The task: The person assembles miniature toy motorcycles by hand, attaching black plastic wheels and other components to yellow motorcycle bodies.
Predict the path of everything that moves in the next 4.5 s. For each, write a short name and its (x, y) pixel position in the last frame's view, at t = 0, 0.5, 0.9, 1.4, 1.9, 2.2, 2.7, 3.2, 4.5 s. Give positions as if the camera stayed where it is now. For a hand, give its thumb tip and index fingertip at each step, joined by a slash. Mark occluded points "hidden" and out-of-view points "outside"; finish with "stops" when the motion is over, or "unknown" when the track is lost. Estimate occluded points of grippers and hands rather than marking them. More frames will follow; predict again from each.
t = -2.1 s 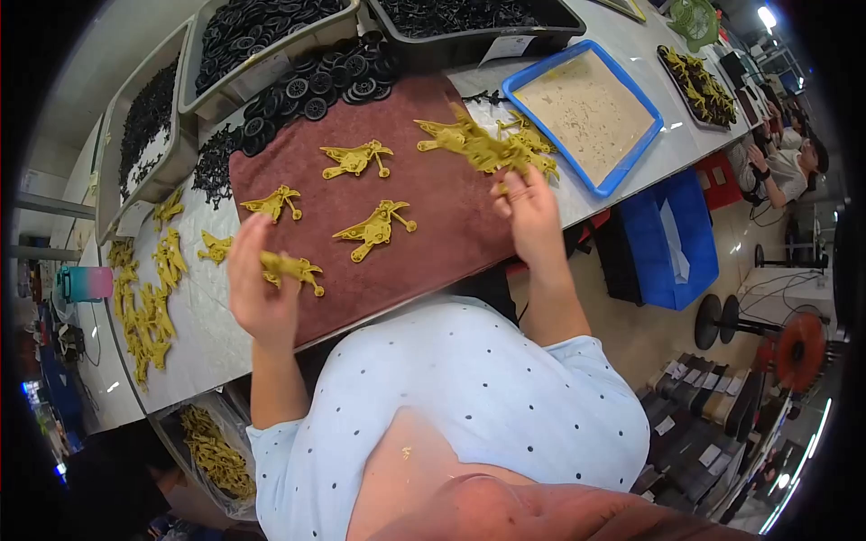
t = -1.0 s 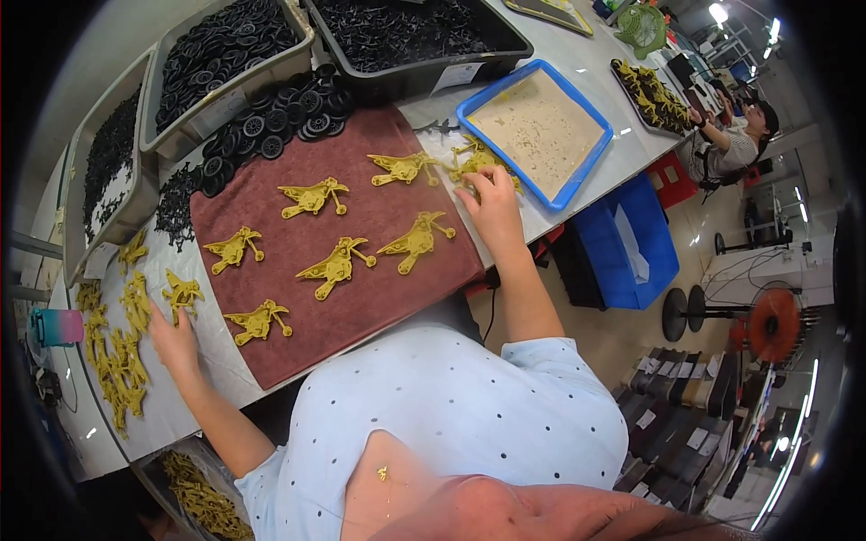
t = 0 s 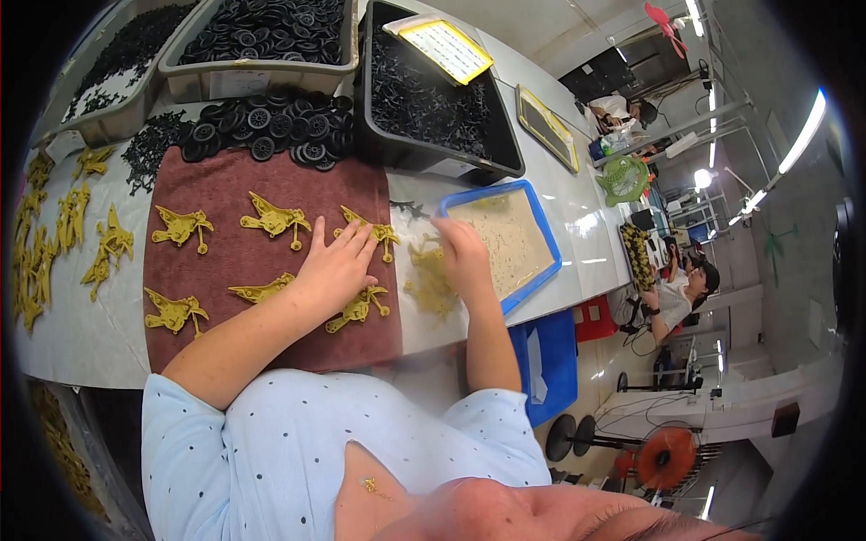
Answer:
black toy handlebar: (405, 206) (396, 204) (379, 221) (372, 224) (381, 217) hidden hidden hidden (377, 223)
left hand: (370, 283)/(369, 240) (373, 286)/(361, 245) (358, 255)/(365, 234) (358, 258)/(366, 234) (369, 242)/(369, 235) (375, 240)/(371, 234) (365, 240)/(365, 231) (357, 253)/(366, 236) (344, 255)/(356, 236)
right hand: (446, 231)/(441, 219) (400, 214)/(402, 205) (387, 223)/(384, 216) (381, 226)/(380, 221) (391, 218)/(391, 211) (427, 203)/(425, 191) (426, 107)/(446, 93) (425, 154)/(424, 124) (396, 155)/(395, 124)

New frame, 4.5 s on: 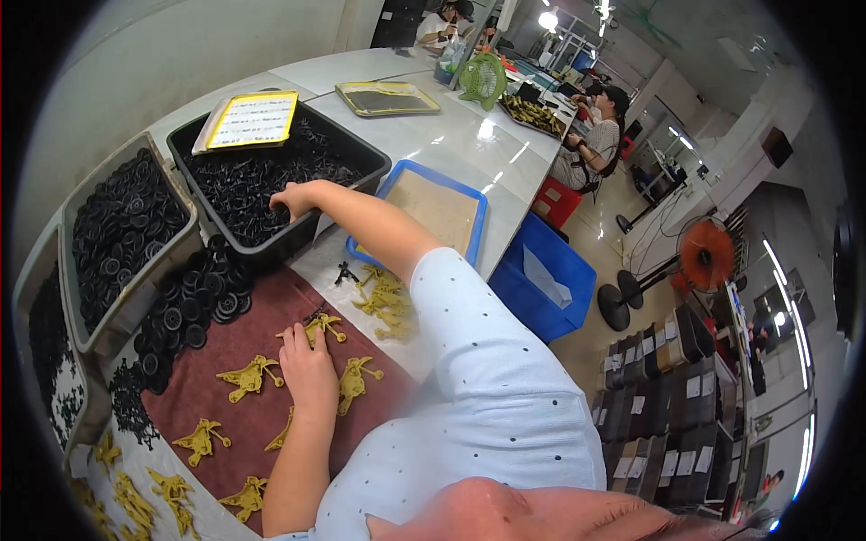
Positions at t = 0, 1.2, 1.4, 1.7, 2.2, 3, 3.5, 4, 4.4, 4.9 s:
handful of black toy handlebars: (286, 207) (283, 177) (307, 152) (309, 194) (314, 258) stops
black toy handlebar: hidden hidden hidden hidden hidden hidden (328, 293) (257, 339) (254, 351) (254, 350)
left hand: (319, 351)/(315, 329) (322, 348)/(318, 327) (326, 344)/(321, 324) (327, 344)/(323, 324) (329, 346)/(322, 326) (329, 345)/(322, 326) (326, 345)/(319, 324) (308, 386)/(277, 370) stops
right hand: (291, 234)/(270, 211) (281, 205)/(271, 173) (301, 179)/(291, 142) (322, 223)/(302, 177) (335, 276)/(306, 243) (341, 231)/(331, 218) (338, 293)/(337, 284) (269, 334)/(264, 327) (268, 346)/(262, 340) (266, 342)/(266, 336)

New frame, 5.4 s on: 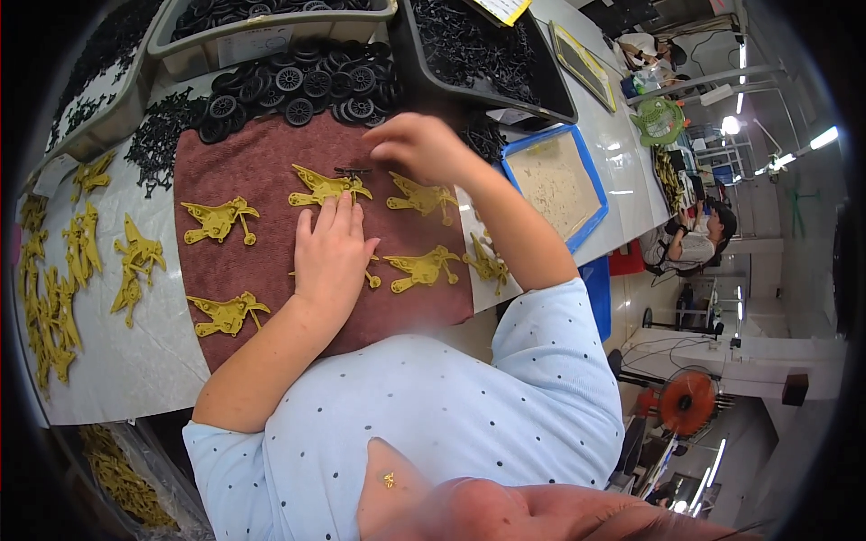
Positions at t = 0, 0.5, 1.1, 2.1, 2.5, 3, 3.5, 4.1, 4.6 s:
black toy handlebar: hidden (462, 175) (351, 158) (235, 195) stops
left hand: (368, 243)/(355, 207) (370, 240)/(356, 205) (278, 242)/(250, 211) (283, 253)/(249, 224) (278, 248)/(247, 222) (272, 235)/(253, 218) (414, 293)/(417, 271) (410, 299)/(422, 275) (413, 297)/(425, 274)
right hand: (377, 152)/(369, 137) (471, 183)/(470, 171) (368, 159)/(357, 149) (251, 192)/(252, 183) (252, 192)/(249, 172) (471, 173)/(466, 165) (456, 166)/(454, 156) (467, 175)/(472, 172) (458, 226)/(454, 215)

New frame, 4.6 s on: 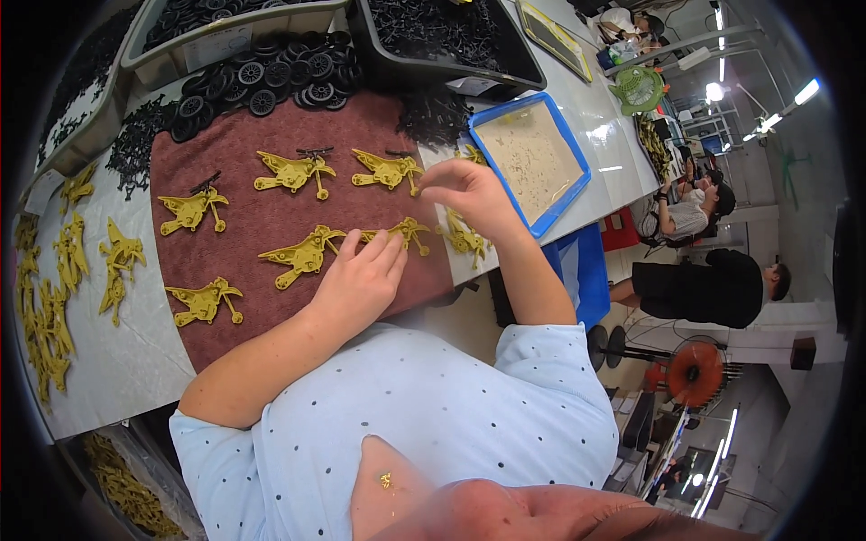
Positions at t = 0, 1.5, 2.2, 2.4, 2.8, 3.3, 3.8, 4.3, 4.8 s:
black toy handlebar: (418, 193) (401, 218) (399, 220) (405, 218) stops
left hand: (388, 273)/(398, 249) (389, 278)/(400, 253) (391, 276)/(397, 252) (391, 277)/(398, 249) (390, 276)/(394, 251) (391, 276)/(395, 251) (390, 274)/(395, 251) (365, 285)/(375, 257) (303, 277)/(306, 251)
right hand: (427, 196)/(422, 186) (414, 216)/(410, 209) (413, 220)/(406, 210) (415, 220)/(412, 212) (412, 221)/(407, 211) (413, 220)/(411, 211) (418, 206)/(415, 198) (430, 141)/(430, 120) (362, 194)/(344, 181)

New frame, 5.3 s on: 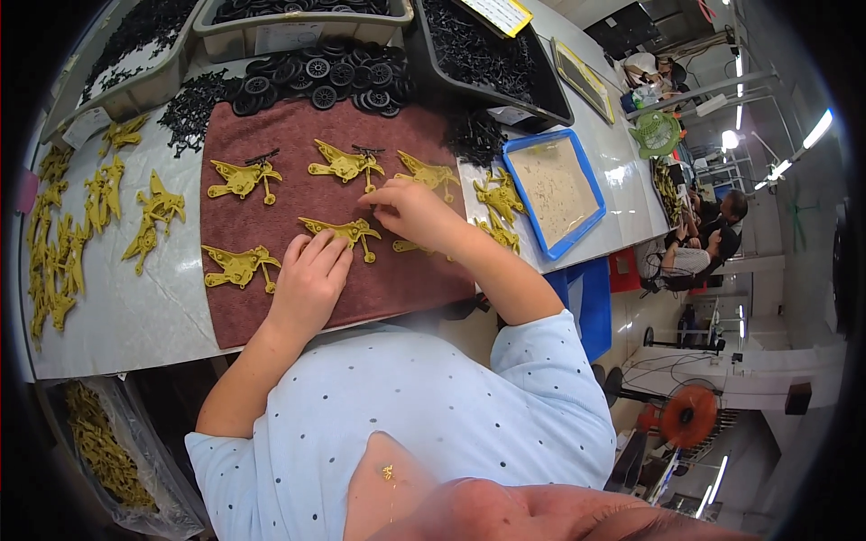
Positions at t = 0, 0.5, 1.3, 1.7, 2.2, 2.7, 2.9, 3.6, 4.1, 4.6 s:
black toy handlebar: (371, 207) (361, 204) (350, 218) stops
black toy handlebar: hidden hidden hidden hidden hidden (461, 140) (450, 117) (254, 240) stops
left hand: (341, 272)/(345, 250) (339, 271)/(349, 250) (346, 268)/(349, 249) (342, 269)/(349, 248) (341, 270)/(349, 248) (339, 275)/(347, 254) (314, 288)/(322, 267) (277, 293)/(271, 271) stops
right hand: (375, 219)/(361, 201) (371, 208)/(364, 199) (365, 218)/(365, 211) (363, 221)/(364, 214) (432, 148)/(431, 141) (452, 144)/(458, 139) (446, 128)/(454, 122) (269, 244)/(264, 231) stops

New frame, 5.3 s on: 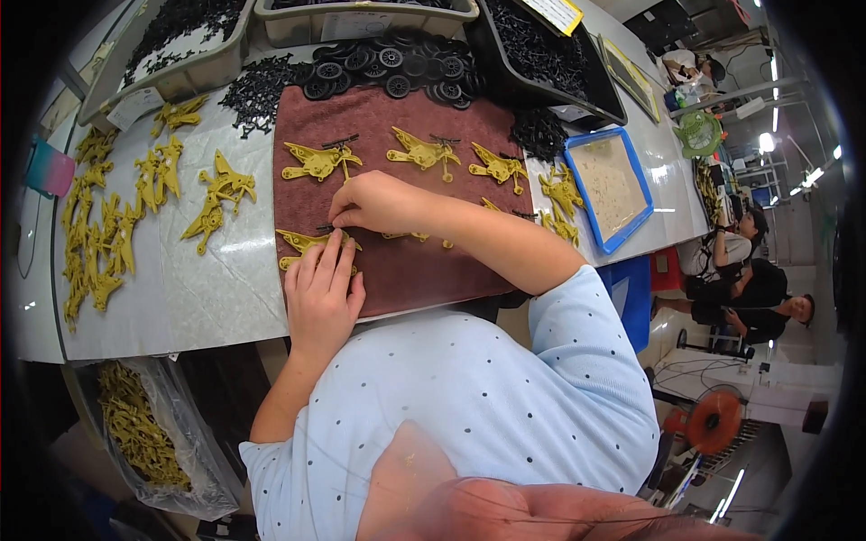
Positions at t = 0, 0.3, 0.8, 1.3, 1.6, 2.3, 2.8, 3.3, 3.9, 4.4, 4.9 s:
black toy wheel: hidden hidden hidden hidden hidden (327, 75) (345, 179) (347, 188) (346, 188) (346, 188) hidden
black toy wheel: hidden hidden hidden hidden hidden (273, 106) (275, 173) (289, 175) stops
black toy wheel: hidden hidden hidden hidden hidden hidden hidden hidden (318, 86) (331, 83) (388, 143)
black toy wheel: hidden hidden hidden hidden hidden hidden hidden hidden hidden (386, 60) (451, 172)
left hand: (351, 277)/(349, 246) (352, 275)/(346, 242) (353, 270)/(344, 241) (339, 244)/(337, 222) (302, 106)/(303, 99) (272, 110)/(279, 90) (280, 186)/(282, 169) (288, 189)/(287, 172) (291, 185)/(291, 170) (318, 96)/(312, 79) (382, 158)/(386, 126)
right hand: (338, 226)/(335, 219) (337, 229)/(333, 223) (361, 203)/(356, 195) (457, 128)/(453, 114) (402, 97)/(397, 91) (334, 79)/(333, 79) (375, 201)/(363, 187) (380, 215)/(368, 201) (412, 107)/(403, 95) (389, 71)/(387, 65) (463, 190)/(463, 184)

